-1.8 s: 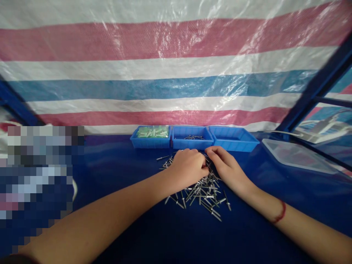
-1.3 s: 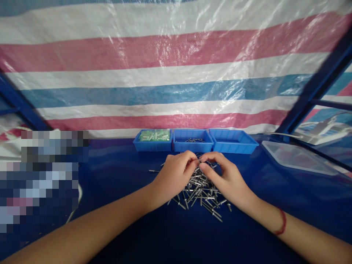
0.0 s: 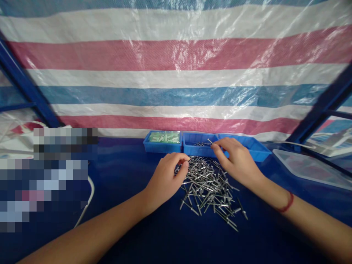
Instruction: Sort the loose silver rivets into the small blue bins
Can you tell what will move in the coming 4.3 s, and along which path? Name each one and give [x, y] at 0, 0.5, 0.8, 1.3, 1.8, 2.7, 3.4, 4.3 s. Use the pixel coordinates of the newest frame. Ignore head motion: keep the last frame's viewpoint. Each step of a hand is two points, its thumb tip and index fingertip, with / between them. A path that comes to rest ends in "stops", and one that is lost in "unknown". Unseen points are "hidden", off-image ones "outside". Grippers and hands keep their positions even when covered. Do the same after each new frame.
silver rivet: hidden hidden hidden hidden hidden [194, 159] [206, 173] [208, 173]
left hand: [186, 163]/[190, 161] [185, 168]/[190, 168] [186, 161]/[189, 164] [186, 162]/[186, 167] [190, 164]/[187, 168] [192, 162]/[192, 164] [205, 176]/[204, 174] [201, 172]/[204, 174]
right hand: [213, 146]/[211, 151] [215, 156]/[213, 156] [215, 163]/[211, 163] [214, 166]/[210, 166] [213, 167]/[209, 167] [214, 167]/[210, 168] [211, 179]/[208, 183] [214, 176]/[211, 174]

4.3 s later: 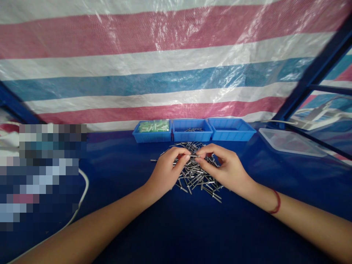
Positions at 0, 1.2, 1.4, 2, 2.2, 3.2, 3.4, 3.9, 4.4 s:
silver rivet: hidden hidden hidden hidden hidden [186, 145] [191, 147] [188, 152] [190, 149]
left hand: [188, 156]/[191, 157] [183, 154]/[188, 149] [198, 151]/[199, 154] [203, 150]/[199, 155] [205, 146]/[202, 149] [184, 148]/[186, 141] [189, 152]/[193, 152] [191, 155]/[191, 156] [188, 152]/[189, 151]
right hand: [198, 158]/[196, 156] [209, 138]/[209, 142] [214, 143]/[211, 146] [213, 144]/[211, 147] [212, 145]/[209, 148] [190, 151]/[188, 150] [193, 150]/[190, 148] [192, 154]/[186, 151] [193, 151]/[188, 149]

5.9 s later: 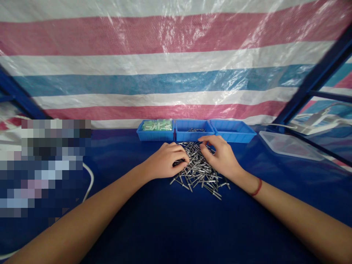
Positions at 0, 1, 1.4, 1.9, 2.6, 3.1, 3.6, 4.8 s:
left hand: [187, 164]/[189, 165] [190, 153]/[190, 154] [187, 152]/[188, 152] [187, 152]/[188, 143] [181, 148]/[186, 144] [188, 159]/[193, 157] [192, 152]/[196, 149] [198, 152]/[198, 151]
right hand: [202, 146]/[198, 142] [195, 153]/[190, 152] [196, 152]/[188, 149] [194, 151]/[192, 154] [211, 132]/[208, 134] [204, 150]/[200, 153] [208, 145]/[202, 146] [203, 148]/[198, 146]

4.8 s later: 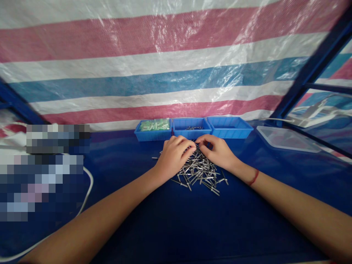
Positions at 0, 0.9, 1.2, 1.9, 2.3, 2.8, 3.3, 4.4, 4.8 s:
silver rivet: hidden [193, 145] [192, 144] [192, 144] [192, 143] [191, 146] [196, 135] hidden hidden
left hand: [195, 150]/[195, 149] [191, 150]/[193, 148] [191, 149]/[192, 149] [191, 149]/[192, 148] [190, 147]/[190, 147] [188, 147]/[188, 149] [190, 149]/[188, 143] [212, 179]/[211, 177] [205, 171]/[202, 173]
right hand: [201, 145]/[195, 144] [195, 144]/[193, 145] [193, 148]/[193, 146] [194, 146]/[192, 144] [194, 146]/[191, 145] [193, 149]/[189, 151] [198, 138]/[195, 143] [203, 134]/[201, 144] [203, 135]/[201, 144]

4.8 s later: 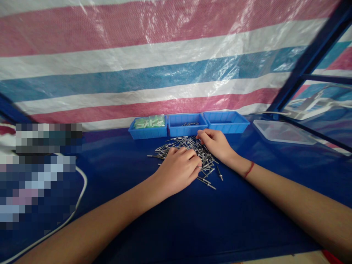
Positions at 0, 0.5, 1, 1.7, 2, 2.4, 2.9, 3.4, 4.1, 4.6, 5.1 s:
silver rivet: hidden [188, 144] [188, 142] [186, 143] [186, 145] [186, 142] [195, 125] hidden hidden hidden hidden
left hand: [200, 167]/[198, 169] [187, 148]/[190, 145] [185, 144]/[185, 146] [186, 148]/[185, 145] [186, 148]/[186, 148] [183, 145]/[184, 144] [182, 143]/[178, 131] [194, 159]/[198, 159] [199, 170]/[207, 170] [201, 171]/[202, 172] [190, 149]/[192, 151]
right hand: [198, 131]/[197, 140] [197, 131]/[197, 142] [191, 141]/[190, 144] [188, 143]/[187, 146] [187, 145]/[185, 145] [188, 144]/[185, 143] [197, 128]/[195, 132] [202, 125]/[202, 125] [198, 134]/[194, 132] [198, 135]/[193, 133] [197, 134]/[194, 136]

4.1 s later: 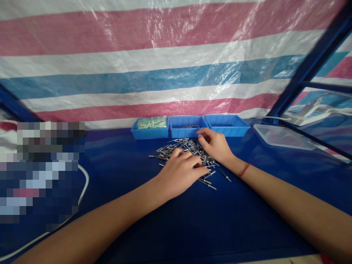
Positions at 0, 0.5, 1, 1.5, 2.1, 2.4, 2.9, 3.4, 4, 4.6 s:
silver rivet: hidden hidden [195, 149] [186, 146] [187, 146] [188, 143] [188, 145] [190, 144] hidden hidden
left hand: [200, 171]/[207, 172] [202, 172]/[202, 174] [192, 151]/[194, 152] [185, 148]/[184, 141] [185, 148]/[186, 146] [183, 147]/[184, 144] [184, 147]/[186, 146] [183, 145]/[187, 149] [190, 156]/[196, 155] [202, 169]/[200, 171]
right hand: [200, 136]/[196, 134] [199, 137]/[194, 135] [199, 136]/[195, 138] [188, 149]/[187, 153] [187, 149]/[186, 152] [189, 146]/[190, 144] [189, 149]/[189, 146] [193, 147]/[191, 147] [204, 128]/[202, 126] [201, 136]/[197, 132]

